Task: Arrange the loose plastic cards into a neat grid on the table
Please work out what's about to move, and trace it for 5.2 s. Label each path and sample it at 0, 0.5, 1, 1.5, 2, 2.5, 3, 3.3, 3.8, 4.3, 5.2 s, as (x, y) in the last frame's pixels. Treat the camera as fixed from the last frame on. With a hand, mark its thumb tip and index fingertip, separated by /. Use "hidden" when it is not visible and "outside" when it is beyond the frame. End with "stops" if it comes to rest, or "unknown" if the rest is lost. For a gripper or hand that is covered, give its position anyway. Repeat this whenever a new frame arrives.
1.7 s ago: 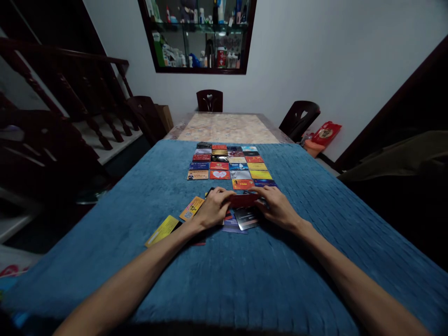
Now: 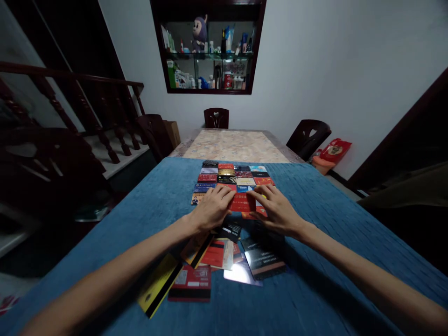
red plastic card: (242, 203) (234, 180) (229, 167) (228, 164) (228, 166) stops
left hand: (229, 210)/(238, 195) (226, 187)/(233, 179) (222, 170)/(225, 167) (221, 167)/(223, 167) (221, 168)/(224, 167) (221, 168)/(223, 169) (221, 168)/(224, 168) (221, 166)/(225, 164) (223, 172)/(225, 175) (219, 201)/(223, 204) (219, 231)/(226, 226)
right hand: (250, 210)/(243, 193) (241, 188)/(236, 178) (236, 170)/(232, 167) (233, 167)/(230, 166) (233, 167)/(230, 167) (233, 167)/(230, 168) (233, 168)/(230, 166) (234, 166)/(232, 165) (238, 174)/(236, 175) (237, 194)/(233, 195) (233, 241)/(234, 227)

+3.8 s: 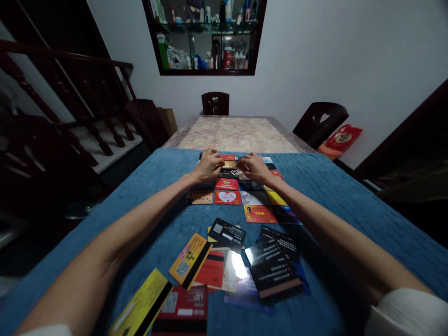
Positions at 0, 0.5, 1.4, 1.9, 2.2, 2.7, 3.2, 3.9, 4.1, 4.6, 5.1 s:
black card with white lettering: (227, 234) (227, 234) (226, 236) (226, 227) (227, 222) (227, 220) (228, 217) (227, 207) (227, 209) (226, 207) (229, 215)
left hand: (222, 165)/(224, 169) (217, 203)/(222, 206) (217, 239)/(226, 232) (209, 229)/(222, 228) (203, 226)/(221, 224) (211, 222)/(224, 215) (210, 216)/(222, 209) (213, 215)/(224, 194) (214, 219)/(223, 197) (215, 217)/(220, 203) (218, 222)/(222, 214)
right hand: (240, 167)/(237, 168) (239, 192)/(234, 194) (235, 252)/(236, 233) (243, 227)/(246, 234) (244, 222)/(241, 226) (245, 220)/(233, 212) (240, 222)/(232, 204) (242, 216)/(231, 193) (239, 217)/(230, 196) (241, 215)/(234, 199) (241, 223)/(236, 213)

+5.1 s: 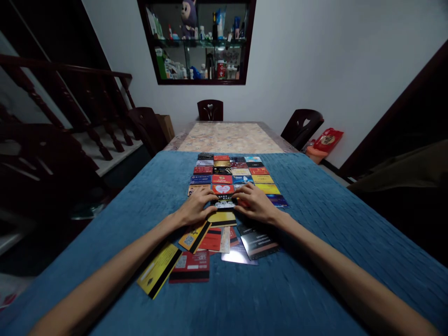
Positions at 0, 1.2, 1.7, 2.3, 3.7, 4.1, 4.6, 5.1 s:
black card with white lettering: (225, 202) (225, 201) (225, 201) (226, 203) (216, 206) stops
left hand: (216, 208)/(219, 201) (219, 207)/(222, 202) (219, 206)/(222, 203) (217, 205)/(220, 203) (197, 238)/(205, 219) (200, 242)/(205, 221) (200, 239)/(203, 223) (198, 244)/(205, 219)
right hand: (234, 207)/(230, 199) (235, 207)/(233, 203) (235, 207)/(232, 203) (235, 206)/(232, 201) (210, 241)/(208, 231) (210, 243)/(209, 231) stops

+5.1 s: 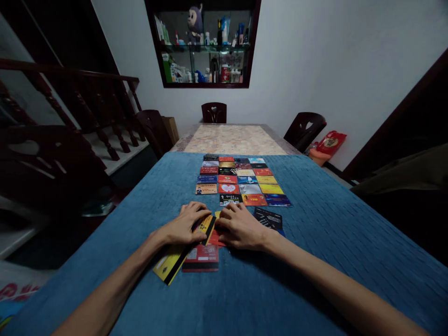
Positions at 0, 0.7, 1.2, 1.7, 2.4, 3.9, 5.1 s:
gold card with orange back: (206, 228) (202, 226) (205, 226) (206, 225) (205, 222) (208, 204) (206, 196)
left hand: (207, 238)/(213, 216) (208, 232)/(207, 214) (211, 239)/(208, 219) (208, 233)/(203, 224) (203, 230)/(203, 220) (194, 205)/(196, 201) (199, 207)/(202, 190)
right hand: (219, 239)/(217, 227) (218, 239)/(216, 227) (220, 240)/(218, 228) (219, 240)/(217, 228) (215, 225)/(209, 217) (218, 207)/(213, 195) (215, 206)/(213, 190)

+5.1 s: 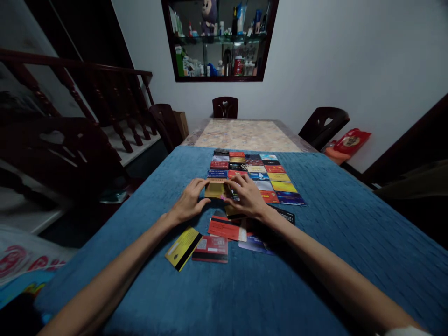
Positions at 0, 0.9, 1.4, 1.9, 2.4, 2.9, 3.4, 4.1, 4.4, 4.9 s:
gold card with yellow back: (231, 211) (231, 211) (231, 211) (231, 211) (231, 211) (231, 211) (231, 211) (236, 212) (237, 212) (240, 214)
left hand: (209, 199)/(213, 183) (211, 200)/(213, 190) (211, 200)/(213, 190) (211, 199)/(213, 193) (211, 199)/(212, 194) (210, 198)/(212, 195) (210, 198)/(212, 195) (211, 195)/(213, 193) (228, 210)/(231, 206) (234, 221)/(236, 215)
right hand: (225, 199)/(224, 184) (223, 201)/(226, 195) (222, 201)/(225, 196) (222, 201)/(225, 196) (223, 201)/(226, 196) (224, 200)/(226, 197) (225, 200)/(226, 196) (243, 202)/(241, 203) (246, 218)/(244, 213) (246, 222)/(244, 216)

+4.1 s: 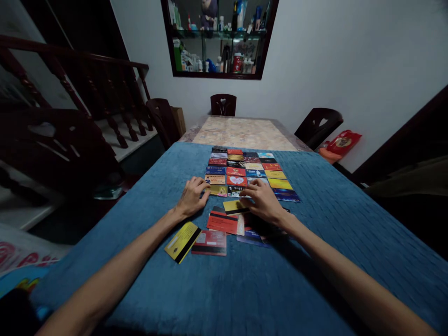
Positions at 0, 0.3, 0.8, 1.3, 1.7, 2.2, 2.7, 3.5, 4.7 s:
gold card with yellow back: (235, 206) (235, 206) (238, 208) (239, 209) (240, 205) (240, 203) (238, 204) (238, 203) (215, 199)
left hand: (209, 191)/(211, 190) (226, 205)/(229, 202) (231, 216)/(234, 211) (233, 212)/(234, 213) (229, 200)/(234, 203) (225, 201)/(233, 196) (224, 203)/(232, 198) (223, 200)/(233, 195) (206, 196)/(208, 194)
right hand: (241, 198)/(239, 199) (244, 213)/(242, 209) (244, 217)/(241, 211) (246, 216)/(240, 208) (252, 204)/(245, 203) (253, 205)/(247, 199) (254, 206)/(246, 199) (254, 206)/(245, 197) (226, 198)/(222, 193)

